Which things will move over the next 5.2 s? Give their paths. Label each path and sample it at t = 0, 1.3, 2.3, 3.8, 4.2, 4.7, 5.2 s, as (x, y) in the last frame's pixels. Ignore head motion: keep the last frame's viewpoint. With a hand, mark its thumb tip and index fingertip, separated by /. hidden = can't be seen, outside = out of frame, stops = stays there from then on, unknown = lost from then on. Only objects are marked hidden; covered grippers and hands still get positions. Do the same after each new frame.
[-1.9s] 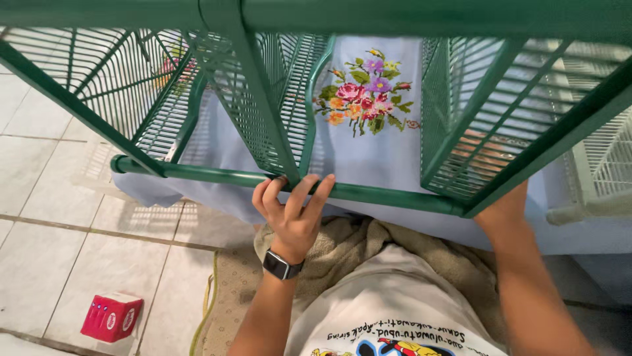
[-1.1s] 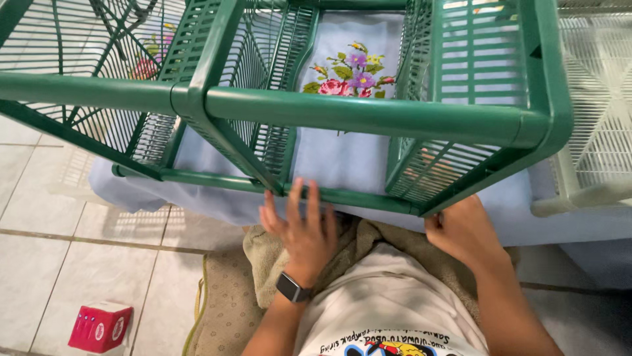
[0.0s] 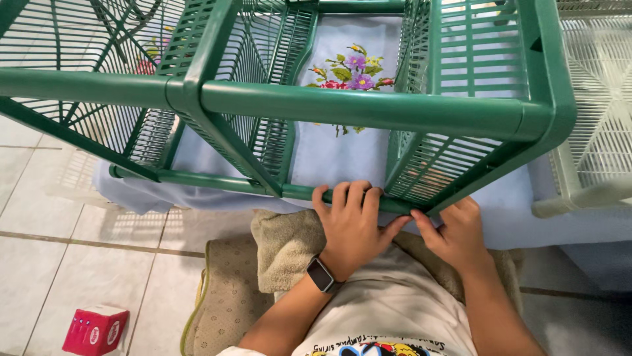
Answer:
green plastic tiered rack: (225, 87) (228, 98) (231, 99) (222, 93) stops
green slotted basket tray: (454, 89) (457, 93) (456, 94) (452, 93) (443, 100) stops
green plastic tube: (360, 109) (360, 109) (360, 109) (360, 109) (360, 109) (341, 109) (341, 107)
left hand: (405, 216)/(377, 192) (420, 209)/(383, 191) (414, 216)/(382, 196) (413, 215)/(375, 198) (396, 221)/(379, 198) (463, 149)/(510, 103) (473, 160)/(479, 86)
right hand: (416, 211)/(420, 200) (426, 205)/(429, 197) (423, 203)/(427, 193) (420, 209)/(425, 198) (422, 214)/(434, 186) (491, 147)/(519, 107) (501, 141)/(494, 115)

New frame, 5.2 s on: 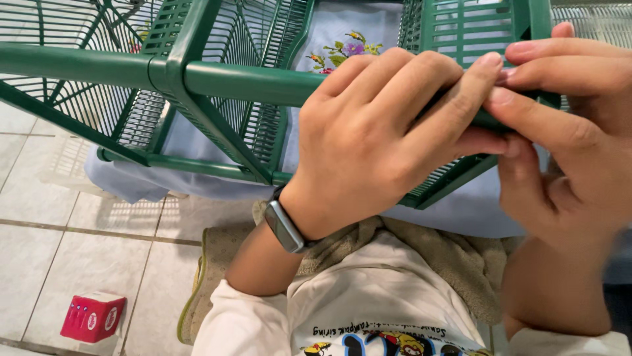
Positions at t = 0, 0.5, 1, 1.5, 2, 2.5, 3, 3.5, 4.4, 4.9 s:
green plastic tiered rack: (213, 75) (213, 75) (212, 78) (218, 76) (215, 77) (211, 77) (214, 79) (209, 85) (153, 85) (142, 77)
green slotted basket tray: (444, 84) (447, 83) (443, 83) (450, 79) (447, 80) (447, 80) (450, 80) (450, 82) (471, 84) (480, 85)
green plastic tube: (338, 91) (336, 91) (336, 94) (347, 95) (344, 93) (342, 91) (346, 92) (347, 93) (260, 93) (245, 95)
left hand: (475, 143)/(483, 62) (466, 138)/(481, 68) (467, 133)/(462, 78) (446, 101)/(487, 83) (449, 78)/(469, 76) (478, 106)/(466, 74) (491, 112)/(482, 73) (491, 122)/(460, 84) (407, 144)/(374, 95) (297, 142)/(254, 48)
right hand: (504, 125)/(497, 97) (508, 125)/(496, 100) (494, 130)/(488, 102) (499, 132)/(533, 88) (491, 126)/(499, 86) (488, 120)/(486, 78) (494, 131)/(530, 81) (522, 144)/(550, 96) unknown

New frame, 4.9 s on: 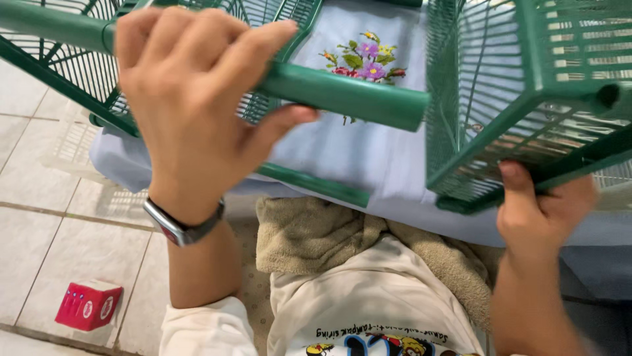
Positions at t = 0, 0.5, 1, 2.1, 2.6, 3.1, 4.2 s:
green plastic tiered rack: (173, 49) (185, 51) (191, 61) (192, 55) (192, 55) (175, 69) (158, 73)
green slotted basket tray: (499, 89) (466, 103) (455, 105) (461, 108) stops
green plastic tube: (272, 77) (285, 77) (293, 80) (319, 76) (319, 76) (353, 70) (355, 81)
left hand: (321, 125)/(287, 28) (318, 125)/(284, 46) (336, 125)/(292, 45) (331, 111)/(290, 39) (238, 103)/(149, 48) (215, 55)/outside (212, 63)/(157, 2)
right hand: (501, 160)/(516, 147) (474, 211)/(462, 195) (439, 211)/(424, 190) (451, 190)/(462, 129) (479, 123)/(475, 48) (415, 128)/(398, 110) (385, 118)/(413, 117)

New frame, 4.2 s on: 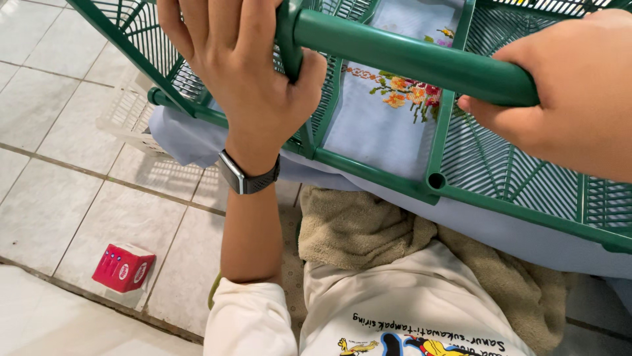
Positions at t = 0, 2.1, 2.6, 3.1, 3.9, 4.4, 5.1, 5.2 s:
green plastic tube: (449, 69) (441, 62) (454, 77) (455, 70) (461, 65) (442, 73) (445, 65) (443, 67)
right hand: (466, 111)/(495, 113) (436, 112)/(457, 93) (429, 124)/(452, 119) (432, 90)/(479, 67) (426, 113)/(441, 100) (423, 99)/(457, 86) (446, 127)/(471, 112) (447, 132)/(471, 116)

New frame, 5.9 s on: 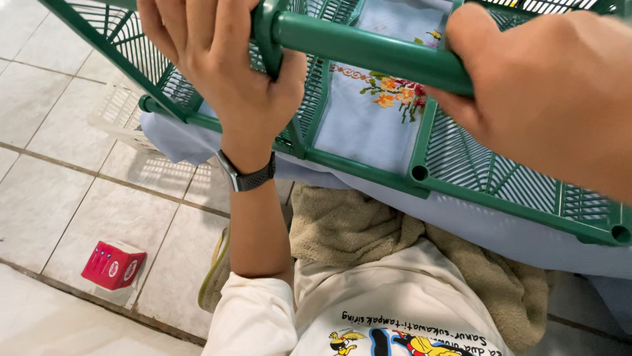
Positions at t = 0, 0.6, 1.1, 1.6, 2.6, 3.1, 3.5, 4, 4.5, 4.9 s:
green plastic tiered rack: (263, 42) (258, 38) (256, 39) (258, 37) (275, 34) stops
green plastic tube: (434, 67) (434, 54) (430, 61) (465, 60) (553, 105) (597, 131) (568, 160) (545, 182) (540, 182) (539, 182)
left hand: (292, 34)/outside (282, 28)/outside (286, 24)/outside (280, 31)/outside (404, 122)/(384, 65) (438, 138)/(443, 111) (441, 160)/(456, 142) (446, 174)/(438, 170) (441, 170)/(434, 172) (441, 171)/(441, 167)
right hand: (437, 91)/(483, 59) (431, 99)/(435, 100) (435, 103)/(478, 73) (492, 95)/(530, 58) (521, 146)/(563, 111) (542, 175)/(567, 146) (536, 193)/(538, 172) (525, 191)/(517, 182) (500, 211)/(502, 178) (498, 211)/(502, 176)

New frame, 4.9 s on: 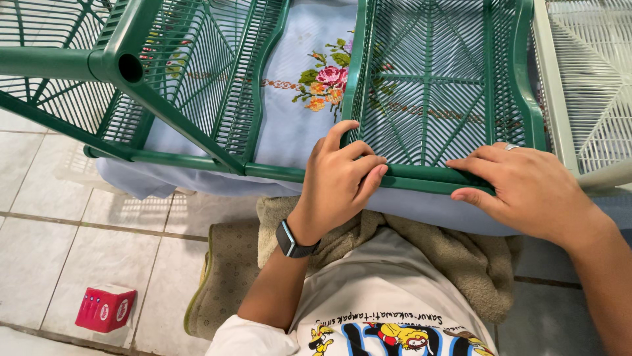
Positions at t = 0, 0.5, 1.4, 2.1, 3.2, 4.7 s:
green plastic tiered rack: (178, 67) (178, 67) (178, 67) (201, 84) (180, 91) (117, 98)
green plastic tube: (442, 176) (428, 197) stops
left hand: (384, 168)/(384, 165) (368, 170)/(373, 144) (252, 190)/(229, 174) (267, 165)/(206, 148) (255, 177)/(194, 158) (214, 180)/(146, 165)
right hand: (449, 197)/(450, 161) (453, 190)/(452, 150) (352, 213)/(347, 188) (321, 213)/(297, 183) (310, 230)/(293, 189) (380, 213)/(376, 154)

